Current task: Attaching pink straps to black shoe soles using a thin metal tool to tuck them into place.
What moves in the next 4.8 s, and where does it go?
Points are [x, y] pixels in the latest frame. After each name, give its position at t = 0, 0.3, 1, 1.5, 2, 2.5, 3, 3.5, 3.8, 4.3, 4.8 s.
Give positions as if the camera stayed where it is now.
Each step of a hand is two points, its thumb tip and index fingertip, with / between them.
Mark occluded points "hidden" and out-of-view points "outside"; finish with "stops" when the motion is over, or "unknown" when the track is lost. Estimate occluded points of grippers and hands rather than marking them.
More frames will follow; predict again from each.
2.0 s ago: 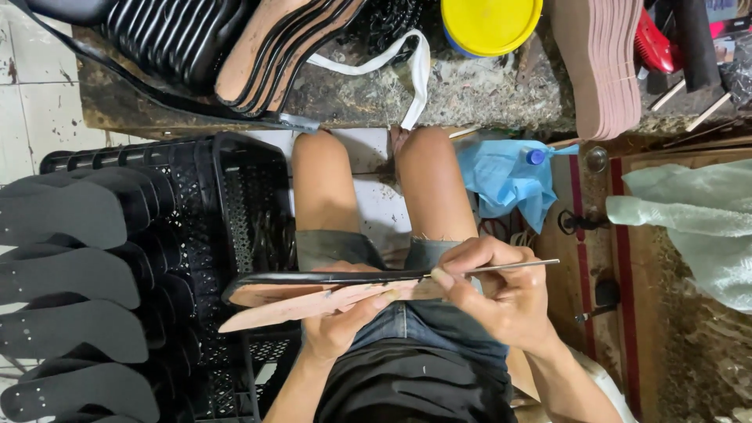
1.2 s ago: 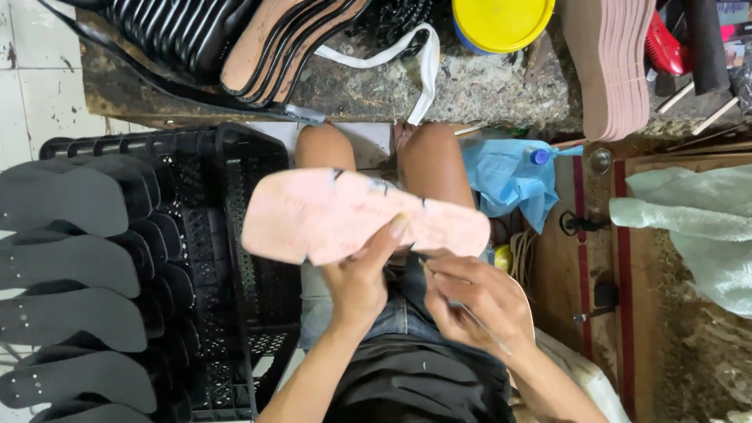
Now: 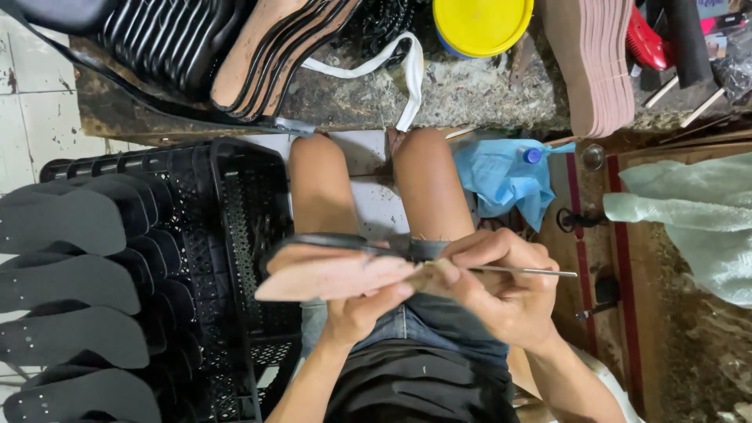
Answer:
pink notched sole template: [353, 277] [352, 302] [357, 313] [358, 312] [358, 308] [313, 233] outside hidden hidden outside [285, 72]
thin metal tool: [505, 269] [509, 283] [507, 296] [505, 295] [500, 286] [433, 263] [466, 54] outside outside outside [382, 167]
black-edged tan shoe sole: [347, 247] [351, 278] [351, 292] [351, 291] [352, 286] [323, 186] outside hidden outside outside outside
left hand: [416, 288]/[397, 257] [404, 303]/[391, 269] [405, 312]/[394, 283] [414, 312]/[398, 283] [406, 308]/[393, 277] [378, 246]/[366, 227] [353, 200]/[366, 149] [395, 206]/[392, 196] [394, 207]/[392, 193] outside outside
right hand: [445, 259]/[456, 264] [444, 285]/[461, 286] [443, 301]/[457, 296] [439, 302]/[455, 298] [435, 292]/[451, 290] [395, 295]/[414, 239] [405, 79]/outside outside outside outside [344, 166]/[359, 132]

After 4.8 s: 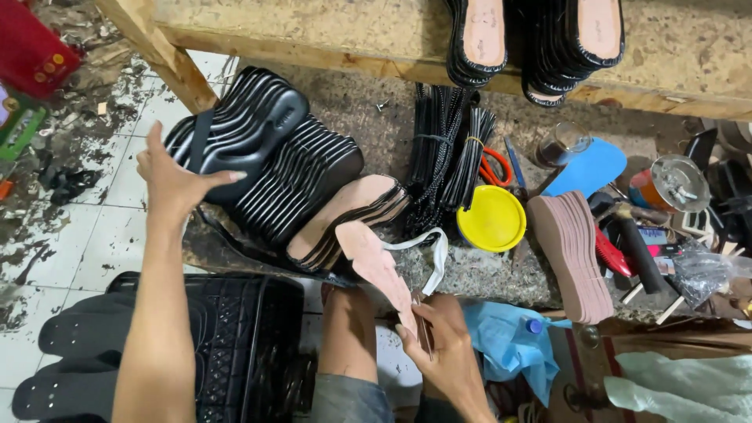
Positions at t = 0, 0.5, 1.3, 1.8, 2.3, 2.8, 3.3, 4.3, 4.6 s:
pink notched sole template: [378, 268] [339, 148] [359, 179] [359, 179] [359, 179] [359, 179] [359, 179] [359, 179] [370, 173]
thin metal tool: [428, 335] [378, 228] [317, 215] [325, 222] [327, 225] [328, 215] [259, 221] hidden hidden
black-edged tan shoe sole: hidden hidden [237, 155] [251, 162] [252, 159] [252, 161] [251, 160] [269, 164] [273, 166]
bundle of black soles: [235, 132] [251, 153] [243, 164] [261, 165] [266, 162] [268, 165] [266, 163] [290, 167] [296, 165]
dark rubber tie strap: [200, 139] [262, 165] [267, 152] [275, 152] [274, 150] [274, 152] [214, 235] hidden hidden
left hand: [241, 170]/[159, 123] [275, 199]/[229, 166] [247, 205]/[240, 188] [248, 208]/[224, 186] [260, 198]/[219, 178] [258, 200]/[216, 181] [212, 203]/[225, 185] [271, 233]/[240, 209] [288, 222]/[232, 211]
right hand: [401, 331]/[412, 305] [350, 211]/[362, 204] [287, 200]/[293, 195] [298, 219]/[305, 208] [307, 223]/[307, 206] [309, 217]/[308, 206] [246, 229]/[230, 211] [285, 220]/[327, 195] [377, 183]/[395, 163]

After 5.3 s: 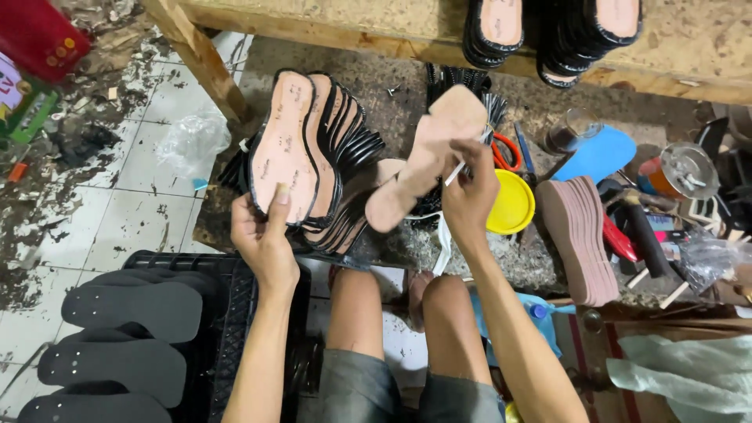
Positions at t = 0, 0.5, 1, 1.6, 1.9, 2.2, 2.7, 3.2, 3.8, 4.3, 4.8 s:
pink notched sole template: [428, 155] [468, 278] [422, 382] [422, 395] [419, 398] [420, 395] [424, 389] [430, 393] [441, 394] [441, 402] [440, 402]
thin metal tool: [461, 167] [536, 268] [451, 366] [476, 398] [474, 397] [473, 394] [482, 380] [494, 393] [491, 386] [491, 376] [489, 379]
black-edged tan shoe sole: [283, 147] [332, 189] [384, 378] [403, 362] [403, 366] [411, 362] [413, 358] [420, 359] [434, 363] [429, 377] [424, 381]
left hand: [287, 188]/[271, 192] [274, 229]/[262, 217] [371, 358]/[379, 350] [407, 396]/[384, 372] [400, 395]/[385, 377] [397, 390]/[382, 375] [389, 383]/[375, 363] [392, 384]/[377, 364] [407, 392]/[390, 373] [407, 406]/[392, 389] [406, 409]/[390, 393]
right hand: [452, 153]/[456, 141] [497, 271]/[530, 252] [443, 374]/[433, 360] outside/[467, 382] outside/[462, 380] outside/[464, 378] [458, 422]/[471, 375] outside/[481, 374] [483, 389]/[472, 377] [468, 377]/[474, 379] [466, 379]/[468, 384]

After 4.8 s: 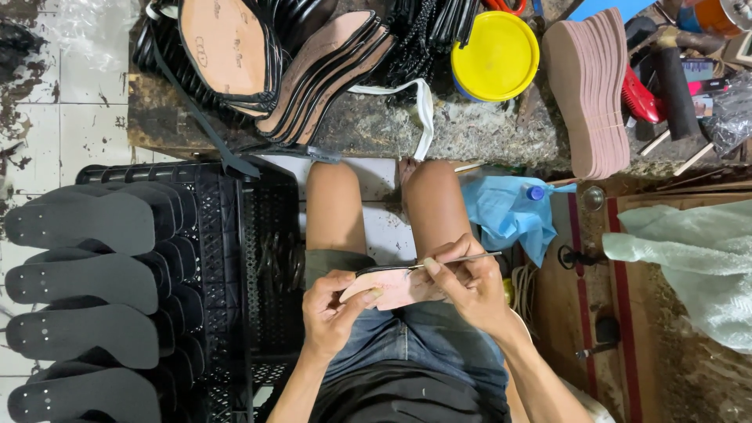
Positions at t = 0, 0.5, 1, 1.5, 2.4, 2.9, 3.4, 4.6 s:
pink notched sole template: [397, 288] [397, 289] [448, 231] [463, 222] [390, 238] [362, 253] [346, 277] [347, 285]
thin metal tool: [458, 260] [458, 260] [438, 308] [438, 312] [455, 244] [454, 257] [480, 283] [493, 283]
black-edged tan shoe sole: [388, 268] [389, 271] [457, 254] [466, 244] [386, 214] [365, 221] [350, 252] [348, 257]
left hand: [372, 297]/[352, 283] [371, 298]/[352, 284] [396, 222]/[369, 213] [403, 209]/[380, 208] [351, 229]/[330, 218] [402, 272]/[374, 236] [380, 284]/[374, 273] [383, 289]/[374, 277]
right hand: [432, 263]/[435, 267] [432, 262]/[431, 270] [411, 284]/[417, 292] [423, 268]/[416, 279] [437, 270]/[444, 232] [418, 288]/[437, 248] [458, 287]/[447, 272] [459, 284]/[455, 273]

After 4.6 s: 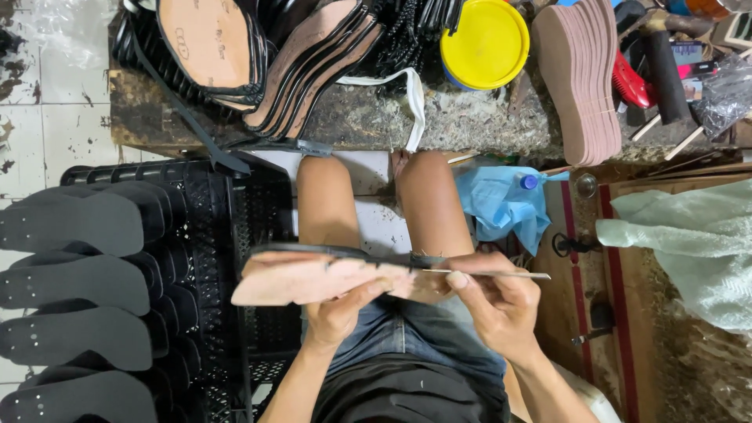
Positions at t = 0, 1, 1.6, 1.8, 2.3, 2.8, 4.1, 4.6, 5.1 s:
pink notched sole template: [341, 281] [381, 212] [359, 271] [356, 281] [359, 287] [364, 293] [347, 223] [420, 62] outside
thin metal tool: [488, 274] [445, 298] [489, 270] [490, 273] [489, 277] [490, 284] [441, 274] [457, 200] outside
black-edged tan shoe sole: [341, 253] [367, 243] [359, 241] [360, 254] [359, 262] [362, 271] [346, 178] [397, 63] outside
black-edged tan shoe sole: [207, 36] [207, 36] [207, 36] [207, 36] [207, 36] [207, 36] [207, 36] [207, 36] outside
left hand: [377, 283]/[368, 272] [409, 202]/[383, 189] [408, 283]/[406, 263] [409, 290]/[412, 271] [408, 292]/[402, 279] [414, 298]/[416, 288] [395, 247]/[385, 223] [425, 237]/[407, 179] [284, 45]/outside
right hand: [454, 277]/[450, 265] [431, 251]/[425, 260] [448, 264]/[458, 265] [440, 270]/[453, 274] [443, 277]/[456, 279] [441, 286]/[457, 286] [408, 286]/[427, 242] [417, 196]/[428, 151] outside

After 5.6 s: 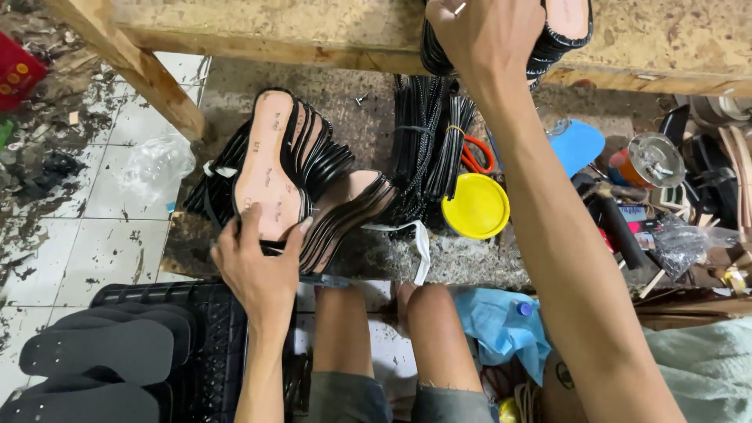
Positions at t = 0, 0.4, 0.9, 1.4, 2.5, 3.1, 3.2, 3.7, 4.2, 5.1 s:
pink notched sole template: [430, 110] [397, 187] [406, 385] [408, 393] [415, 403] [411, 417] [412, 416] [412, 417] [469, 356] [471, 349]
thin metal tool: [459, 8] [479, 294] [473, 417] [472, 414] [486, 401] [467, 386] [469, 387] [471, 387] outside outside
black-edged tan shoe sole: [268, 165] [324, 265] [366, 400] [361, 396] [411, 377] [404, 395] [405, 395] [406, 396] [482, 382] [483, 374]
left hand: [298, 227]/[258, 205] [305, 297]/[258, 286] [348, 380]/[351, 367] [382, 401]/[364, 379] [384, 404]/[365, 387] outside/[371, 411] outside/[370, 411] outside/[369, 411] [414, 348]/[392, 344] [413, 343]/[392, 338]
right hand: outside/[459, 3] [440, 281]/[455, 249] outside/[454, 398] outside/[454, 398] [462, 393]/[452, 385] [443, 389]/[448, 391] [443, 390]/[449, 393] [446, 394]/[451, 395] [429, 407]/[428, 417] [438, 400]/[433, 412]

